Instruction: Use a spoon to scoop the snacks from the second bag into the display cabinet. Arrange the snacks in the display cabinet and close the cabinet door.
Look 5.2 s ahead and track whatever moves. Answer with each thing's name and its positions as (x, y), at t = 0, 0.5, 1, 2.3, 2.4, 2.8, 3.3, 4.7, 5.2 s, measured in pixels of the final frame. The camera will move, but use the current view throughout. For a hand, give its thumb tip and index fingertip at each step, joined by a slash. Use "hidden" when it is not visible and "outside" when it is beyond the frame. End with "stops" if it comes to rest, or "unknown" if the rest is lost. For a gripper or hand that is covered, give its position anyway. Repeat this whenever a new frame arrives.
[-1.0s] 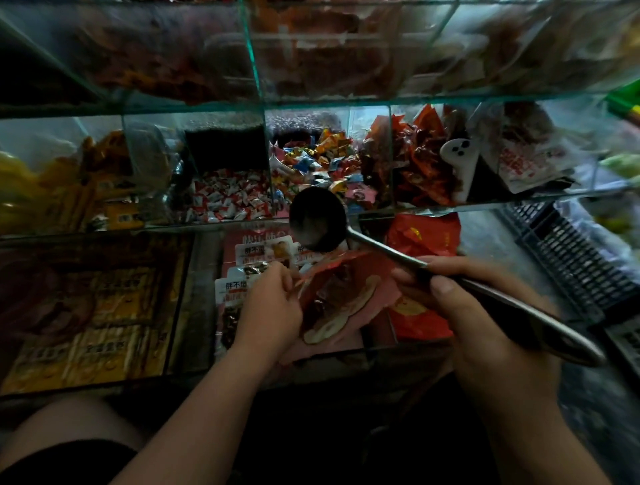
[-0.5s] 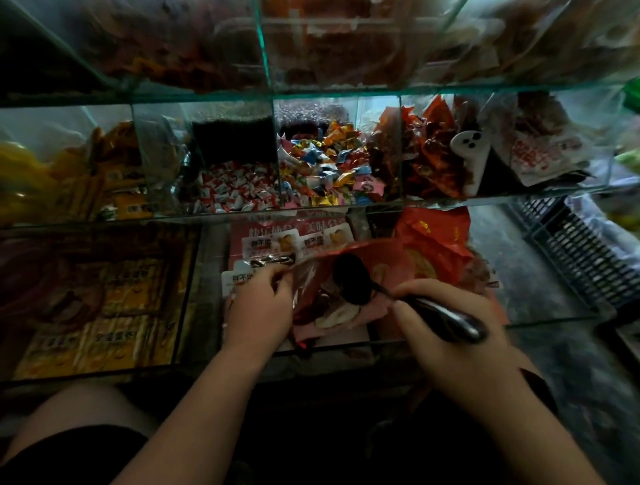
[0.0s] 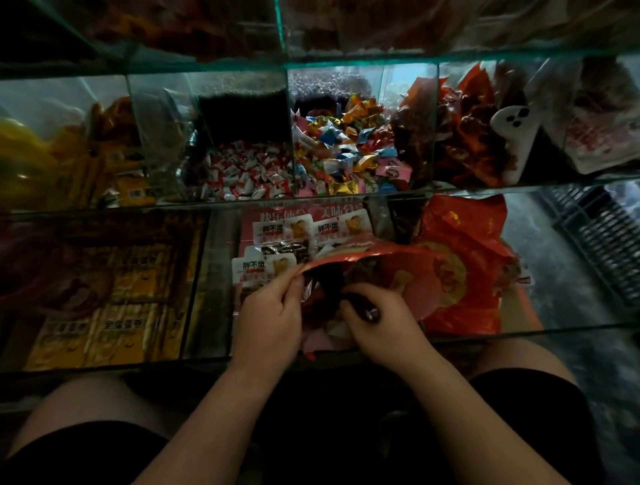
metal ladle with black handle: (345, 298) (347, 302) (342, 312) (344, 315) (367, 310) (425, 302) (465, 293) (417, 141) (471, 319)
opened red snack bag: (368, 285) (367, 287) (370, 293) (341, 303) (340, 302) (307, 308) (316, 311) (316, 311) (315, 330)
left hand: (296, 273)/(302, 258) (291, 272)/(300, 258) (292, 276)/(302, 263) (279, 258)/(289, 243) (275, 257)/(285, 241) (231, 261)/(246, 257) (278, 258)/(269, 228) (316, 208)/(294, 173) (256, 298)/(252, 299)
right hand: (344, 302)/(335, 299) (348, 309)/(340, 300) (349, 321)/(339, 315) (348, 309)/(346, 306) (374, 300)/(372, 298) (453, 299)/(451, 299) (504, 285)/(502, 290) (418, 157)/(415, 144) (523, 305)/(515, 322)

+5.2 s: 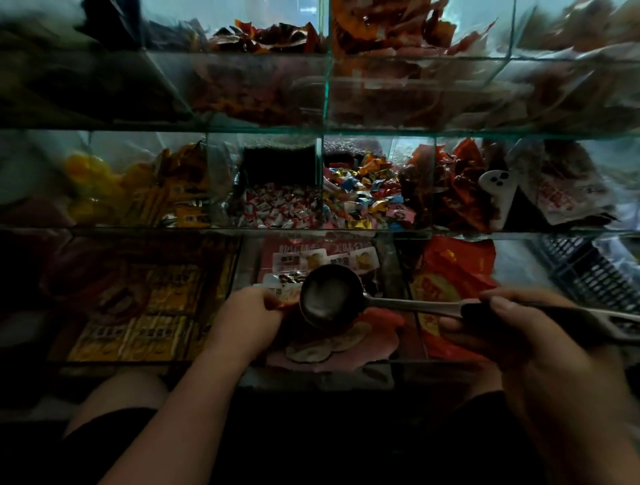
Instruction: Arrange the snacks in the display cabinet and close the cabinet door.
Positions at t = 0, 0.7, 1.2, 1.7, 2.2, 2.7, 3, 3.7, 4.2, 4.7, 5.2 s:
metal ladle with black handle: (455, 310) (331, 288) hidden hidden hidden hidden hidden hidden hidden hidden hidden
opened red snack bag: (332, 338) (321, 294) (326, 315) stops
clear plastic lid: (410, 102) (410, 102) (410, 102) (410, 102) (410, 102) (411, 92) (414, 92) (406, 100) (397, 165) (376, 182) (377, 178)
left hand: (285, 307)/(281, 308) (303, 302)/(292, 296) (339, 270)/(333, 282) (353, 136)/(353, 141) (376, 118)/(358, 66) (405, 101)/(412, 82) (395, 109)/(397, 105) (383, 62)/(403, 86) (371, 183)/(384, 196) (345, 211)/(317, 166) (352, 203)/(332, 165)
right hand: (491, 303)/(481, 306) (322, 284)/(326, 284) (358, 250)/(369, 225) (413, 144)/(422, 132) (437, 107)/(473, 72) (447, 91)/(456, 68) (445, 79)/(466, 59) (449, 84)/(447, 68) (432, 178)/(431, 167) (400, 210)/(433, 170) (387, 193)/(402, 174)

